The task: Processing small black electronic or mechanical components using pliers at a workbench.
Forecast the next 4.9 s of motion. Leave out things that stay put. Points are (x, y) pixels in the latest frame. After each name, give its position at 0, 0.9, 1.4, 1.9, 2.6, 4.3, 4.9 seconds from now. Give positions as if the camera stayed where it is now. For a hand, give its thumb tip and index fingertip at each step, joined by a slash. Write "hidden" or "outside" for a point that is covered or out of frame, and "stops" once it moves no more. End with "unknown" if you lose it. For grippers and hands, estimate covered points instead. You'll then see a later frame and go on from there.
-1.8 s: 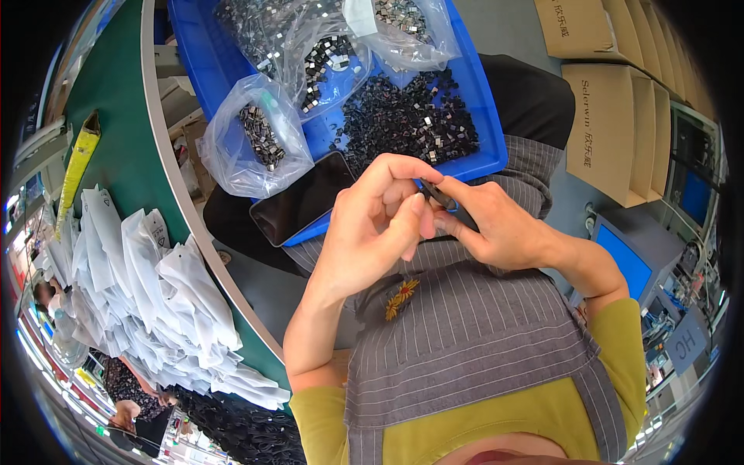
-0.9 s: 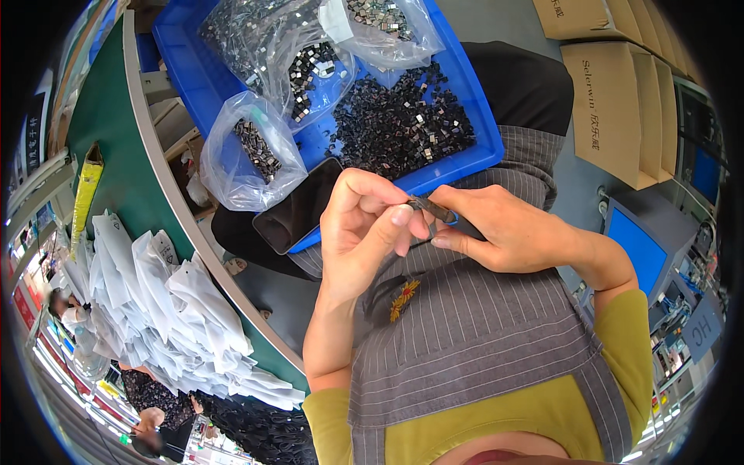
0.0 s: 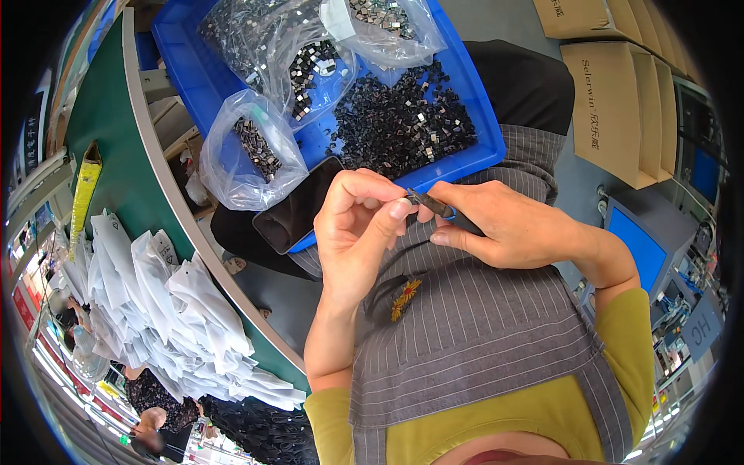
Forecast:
black and blue cutting pliers: (448, 213) (449, 216) (452, 210) (460, 207) (459, 223) (458, 223) (448, 232)
small black and silver component: (410, 198) (413, 204) (420, 207) (409, 203) (414, 215) (421, 201) (426, 201)
left hand: (402, 199)/(390, 193) (407, 209)/(402, 200) (406, 206)/(418, 175) (398, 213)/(397, 177) (411, 215)/(410, 170) (402, 197)/(423, 230) (407, 202)/(410, 213)
right hand: (441, 238)/(437, 215) (439, 242)/(429, 215) (444, 238)/(427, 203) (448, 227)/(441, 207) (450, 253)/(433, 222) (452, 261)/(445, 263) (429, 273)/(407, 261)

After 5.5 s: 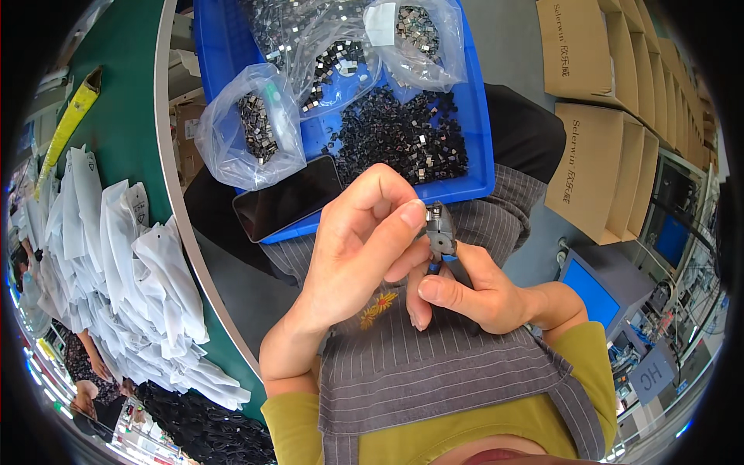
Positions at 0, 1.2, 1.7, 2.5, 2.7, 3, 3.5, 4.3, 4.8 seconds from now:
black and blue cutting pliers: (443, 250) (451, 234) (450, 222) (452, 232) (455, 231) (463, 200) (464, 227) (454, 226) (443, 221)
small black and silver component: (430, 215) (417, 218) (415, 224) (423, 217) (426, 218) (415, 224) (417, 227) (412, 220) (408, 216)
left hand: (415, 200)/(413, 213) (403, 219)/(406, 207) (400, 222)/(405, 213) (408, 224)/(412, 215) (408, 225)/(416, 208) (399, 224)/(414, 206) (401, 227)/(420, 213) (402, 213)/(416, 195) (399, 200)/(410, 186)
right hand: (422, 283)/(394, 273) (429, 251)/(421, 213) (467, 212)/(447, 175) (437, 253)/(433, 227) (440, 252)/(438, 222) (465, 214)/(457, 178) (477, 226)/(457, 185) (473, 213)/(469, 197) (466, 209)/(457, 190)

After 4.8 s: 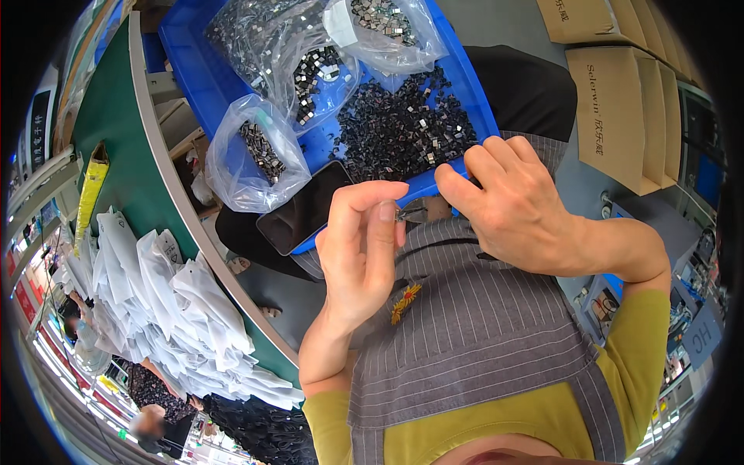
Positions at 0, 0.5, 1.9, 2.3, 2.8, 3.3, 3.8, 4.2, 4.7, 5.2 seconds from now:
black and blue cutting pliers: (446, 209) (450, 214) (464, 213) (455, 211) (443, 212) (465, 198) (438, 150) (453, 122) (446, 126) (434, 155)
left hand: (389, 200)/(397, 184) (384, 198)/(397, 184) (393, 202)/(404, 182) (393, 205)/(399, 182) (384, 190)/(395, 173) (377, 193)/(392, 174) (257, 177)/(267, 154) (406, 456)/(413, 445) (331, 78)/(328, 68) (387, 145)/(380, 133)
right hand: (469, 192)/(453, 175) (457, 227)/(452, 205) (483, 216)/(459, 190) (490, 195)/(457, 169) (468, 194)/(460, 181) (458, 217)/(452, 191) (430, 164)/(418, 174) (439, 132)/(422, 131) (431, 134)/(421, 109) (428, 165)/(411, 131)

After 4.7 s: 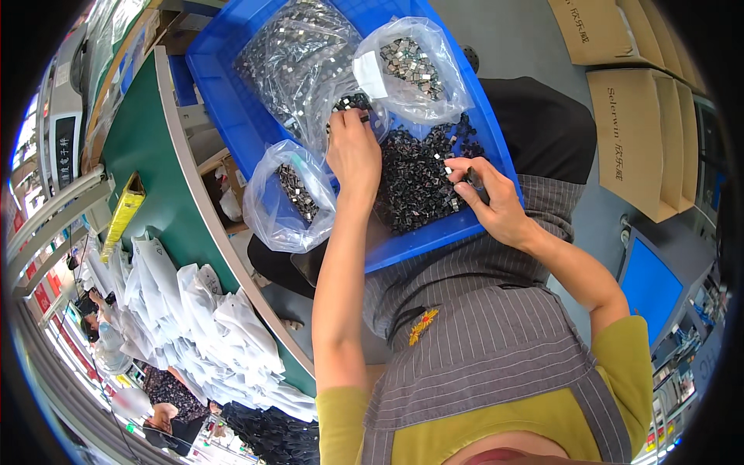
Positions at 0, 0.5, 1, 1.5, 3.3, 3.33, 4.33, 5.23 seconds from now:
black and blue cutting pliers: (471, 178) (459, 210) (458, 261) (458, 262) (457, 256) (460, 253) (457, 275) (463, 269)
small black and silver component: hidden hidden (437, 266) (438, 264) (424, 251) (426, 252) (426, 270) (428, 262)
left hand: (363, 120)/(359, 110) (417, 205)/(411, 195) (430, 274)/(425, 261) (432, 274)/(427, 258) (424, 258)/(423, 215) (421, 253)/(412, 207) (415, 270)/(408, 261) (423, 259)/(421, 251)
right hand: (457, 184)/(449, 161) (453, 217)/(439, 188) (444, 271)/(421, 237) (445, 273)/(424, 238) (447, 276)/(445, 256) (448, 276)/(448, 259) (448, 295)/(447, 273) (453, 291)/(455, 264)

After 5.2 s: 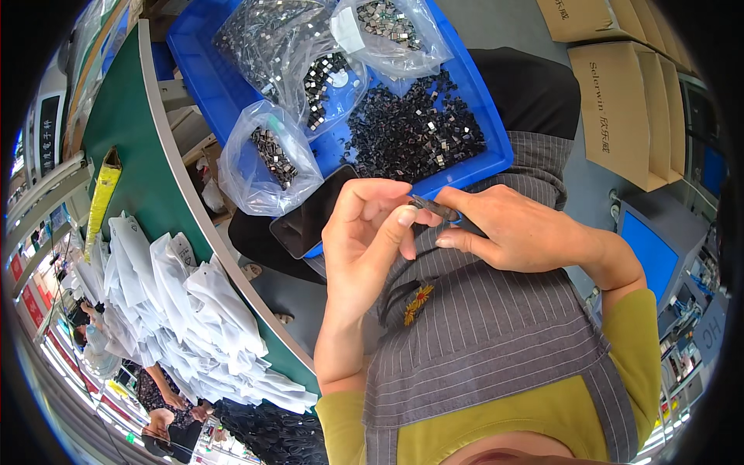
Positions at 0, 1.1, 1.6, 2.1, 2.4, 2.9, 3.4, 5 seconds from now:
small black and silver component: (414, 203) (425, 222) (422, 212) (426, 209) (432, 213) (422, 216) (424, 216) (423, 207)
left hand: (408, 199)/(405, 192) (423, 221)/(418, 220) (421, 215)/(419, 215) (407, 201)/(427, 172) (419, 213)/(425, 165) (414, 215)/(401, 157) (418, 220)/(402, 162) (421, 211)/(413, 206)
right hand: (445, 241)/(444, 213) (454, 256)/(447, 230) (450, 253)/(446, 223) (448, 225)/(445, 203) (449, 242)/(441, 211) (449, 246)/(436, 220) (450, 253)/(442, 233) (444, 245)/(449, 230)

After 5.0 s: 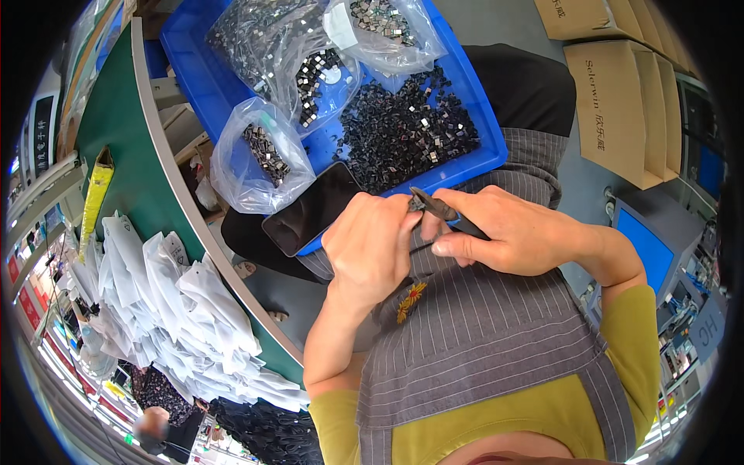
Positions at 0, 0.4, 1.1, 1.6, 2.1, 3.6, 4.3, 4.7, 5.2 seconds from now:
black and blue cutting pliers: (451, 216) (453, 202) (466, 201) (463, 196) (451, 167) (447, 198) (445, 192) (450, 190) (450, 197)
left hand: (414, 208)/(406, 202) (422, 212)/(409, 199) (421, 213)/(411, 207) (418, 207)/(411, 204) (332, 164)/(327, 150) (414, 209)/(401, 165) (414, 199)/(406, 160) (413, 186)/(420, 154) (410, 192)/(415, 164)
right hand: (437, 242)/(442, 227) (441, 231)/(434, 210) (449, 227)/(443, 220) (445, 222)/(442, 218) (438, 187)/(429, 184) (430, 216)/(417, 182) (431, 210)/(422, 178) (440, 202)/(434, 180) (435, 219)/(435, 206)

